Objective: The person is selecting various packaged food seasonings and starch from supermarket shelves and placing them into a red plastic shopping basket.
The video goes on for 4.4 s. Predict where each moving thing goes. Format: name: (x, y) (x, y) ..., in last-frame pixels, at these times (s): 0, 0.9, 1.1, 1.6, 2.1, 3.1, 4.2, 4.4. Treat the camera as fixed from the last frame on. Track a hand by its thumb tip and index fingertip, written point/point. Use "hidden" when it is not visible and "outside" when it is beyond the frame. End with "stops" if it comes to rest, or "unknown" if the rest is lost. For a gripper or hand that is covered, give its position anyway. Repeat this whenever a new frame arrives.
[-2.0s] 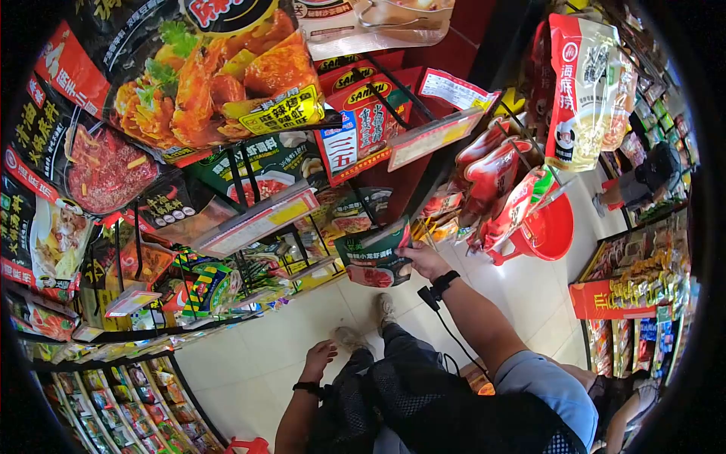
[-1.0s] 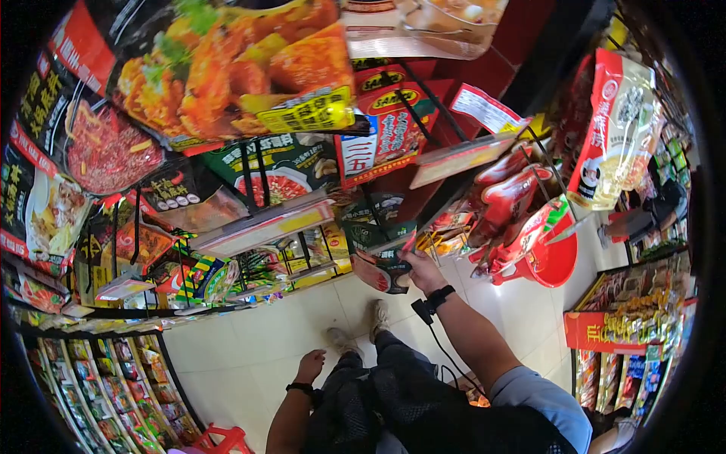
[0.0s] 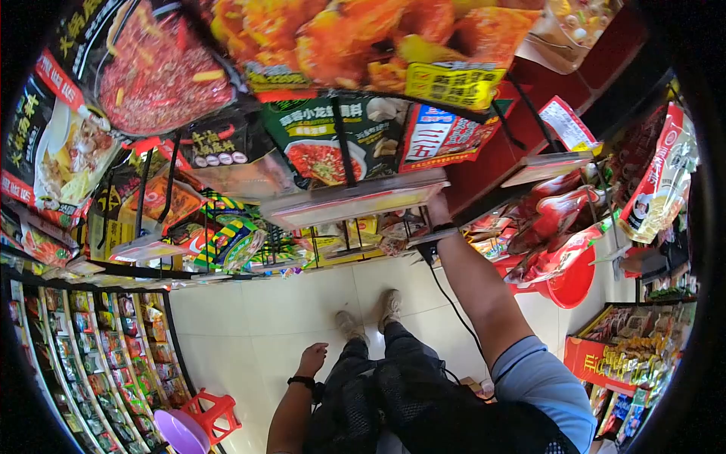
dark green crayfish seasoning pouch: (403, 225) (390, 214) (384, 225) (395, 212) (391, 218) stops
green pickled fish seasoning pouch: hidden (289, 221) (289, 221) (289, 221) (289, 221) (289, 221) (289, 221) (308, 214)
left hand: (323, 346)/(326, 342) (295, 349)/(300, 348) (291, 350)/(296, 349) (282, 348)/(287, 346) (280, 345)/(283, 343) (287, 360)/(287, 354) (283, 358)/(286, 356) (283, 376)/(285, 373)
right hand: (421, 180)/(421, 181) (438, 197)/(433, 197) (440, 205)/(435, 203) (441, 211)/(437, 210) (385, 314)/(383, 314) (391, 315)/(395, 314) (341, 259)/(350, 236) (312, 225)/(325, 194)

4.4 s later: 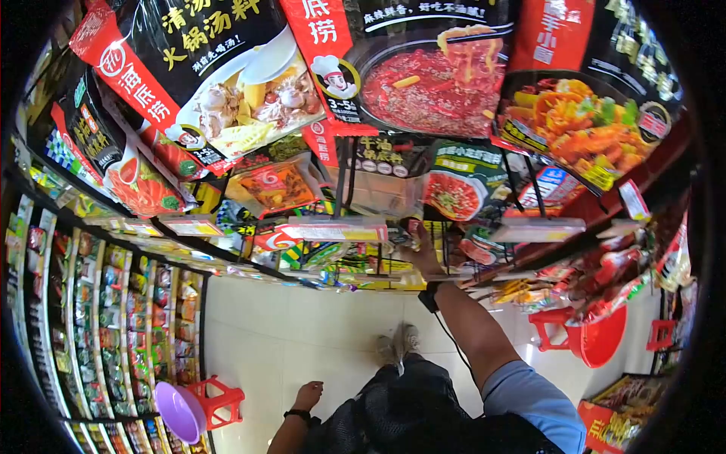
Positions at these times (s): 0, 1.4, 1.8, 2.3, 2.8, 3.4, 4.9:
green pickled fish seasoning pouch: (397, 236) (378, 344) (365, 372) (370, 371) (370, 362) (358, 362) (479, 334)
green pickled fish seasoning pouch: hidden hidden hidden hidden (409, 265) (390, 307) (505, 414)
left hand: (320, 383)/(322, 381) (368, 347)/(367, 346) (356, 377)/(355, 376) (359, 376)/(358, 376) (358, 370)/(356, 368) (344, 365)/(343, 360) (493, 339)/(491, 332)
right hand: (400, 247)/(415, 222) (421, 244)/(415, 240) (422, 216)/(417, 213) (411, 225)/(410, 221) (413, 265)/(415, 251) (408, 301)/(405, 289) (518, 425)/(518, 426)

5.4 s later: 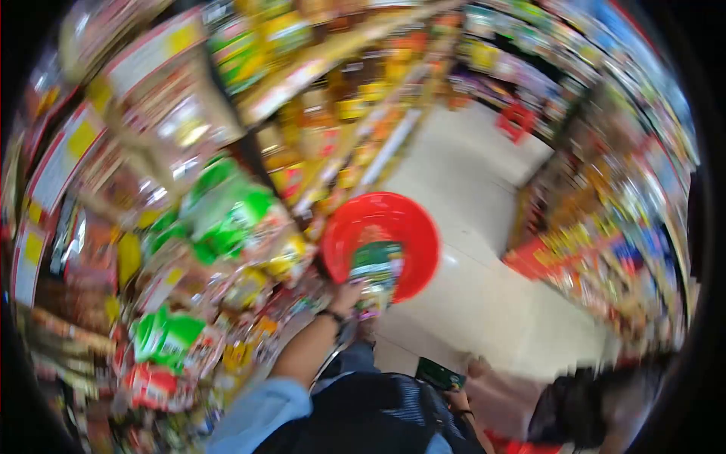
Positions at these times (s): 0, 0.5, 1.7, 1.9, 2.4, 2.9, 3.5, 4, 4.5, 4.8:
green pickled fish seasoning pouch: (374, 276) (397, 262) (365, 268) (369, 266) (369, 266) (372, 259) (375, 254) (375, 254) (366, 254) (366, 251)
green pickled fish seasoning pouch: (439, 376) (465, 245) (434, 235) (428, 242) (411, 236) (407, 232) (407, 232) (407, 232) (400, 231) (396, 231)
left hand: (369, 275)/(372, 276) (389, 273)/(387, 277) (363, 260)/(358, 260) (365, 291)/(363, 292) (381, 331)/(379, 333) (382, 263)/(369, 260) (367, 284)/(368, 290) (373, 287)/(379, 294) (366, 258)/(368, 264) (362, 254)/(361, 260)
right hand: (444, 388)/(447, 385) (477, 247)/(471, 247) (439, 230)/(440, 232) (432, 234)/(431, 236) (418, 224)/(421, 225) (445, 268)/(443, 270) (445, 267)/(449, 272) (435, 235)/(430, 246) (416, 222)/(426, 227) (405, 218)/(412, 223)

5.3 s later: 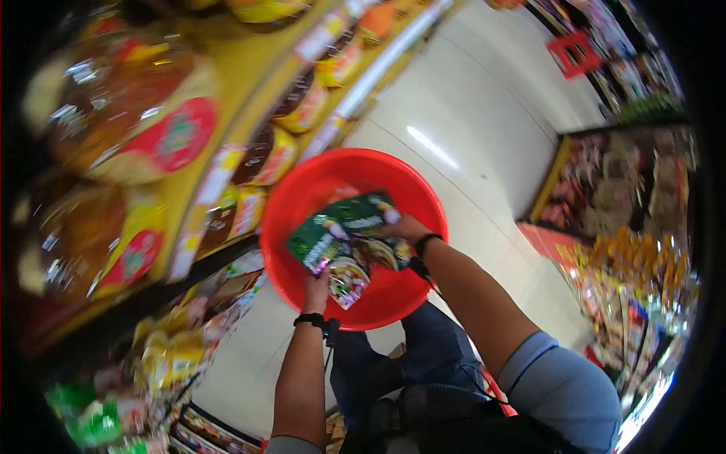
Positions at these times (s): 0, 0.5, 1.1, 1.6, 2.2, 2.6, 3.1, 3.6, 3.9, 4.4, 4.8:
green pickled fish seasoning pouch: (330, 259) (375, 377) (258, 397) (292, 419) (240, 430) (214, 414) (203, 404) (172, 399) (171, 403) stops
green pickled fish seasoning pouch: (372, 230) (448, 277) (307, 377) (231, 411) (157, 396) (147, 391) (141, 385) stops
left hand: (328, 265)/(331, 266) (360, 369)/(361, 355) (267, 405)/(264, 398) (292, 424)/(293, 419) (242, 433)/(245, 431) (213, 417)/(217, 416) (203, 406)/(204, 404) (170, 401)/(172, 398) stops
right hand: (382, 234)/(383, 220) (468, 264)/(468, 265) (324, 376)/(321, 362) (225, 409)/(224, 400) (153, 394)/(153, 390) (143, 389)/(144, 382) (141, 385)/(141, 377) stops

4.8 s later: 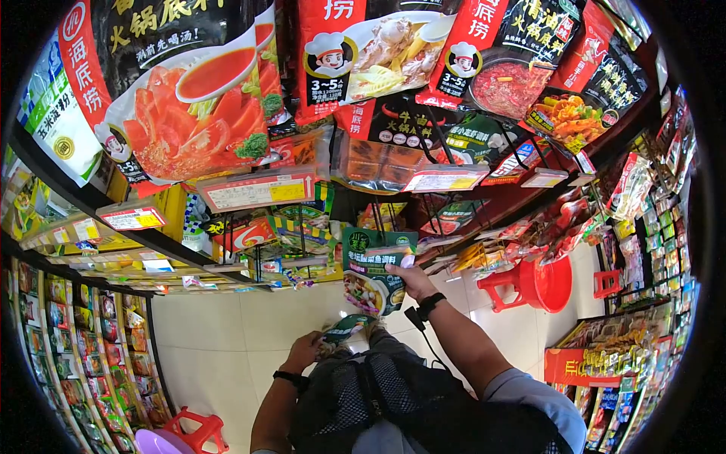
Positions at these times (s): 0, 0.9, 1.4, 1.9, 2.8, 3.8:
green pickled fish seasoning pouch: (343, 334) (340, 350) (340, 360) (333, 326) (368, 292) (370, 262)
green pickled fish seasoning pouch: (378, 270) (363, 221) (351, 222) hidden hidden hidden
left hand: (322, 338)/(323, 334) (326, 362)/(320, 353) (317, 367)/(318, 363) (316, 331)/(315, 330) (327, 311)/(328, 305) (289, 351)/(292, 354)
right hand: (388, 265)/(386, 256) (379, 200)/(378, 205) (380, 204)/(381, 199) (374, 303)/(367, 298) (382, 279)/(381, 275) (385, 251)/(384, 246)

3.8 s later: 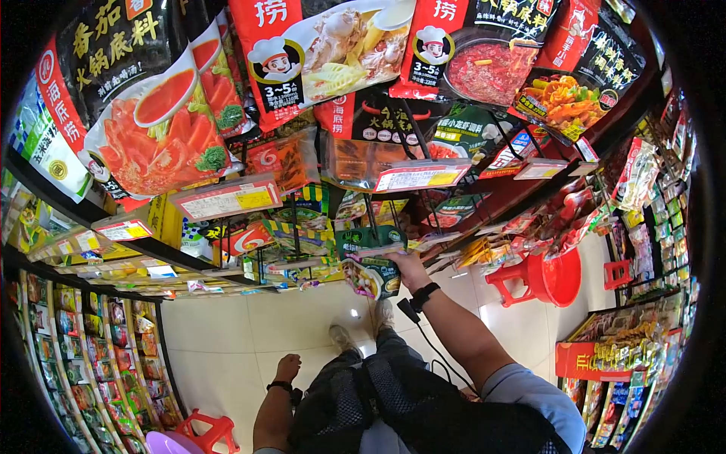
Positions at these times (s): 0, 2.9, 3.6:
green pickled fish seasoning pouch: (371, 261) (363, 218) (363, 218)
left hand: (295, 352)/(298, 354) (303, 362)/(302, 362) (293, 286)/(288, 281)
right hand: (385, 249)/(384, 244) (411, 311)/(413, 308) (410, 320)/(411, 320)

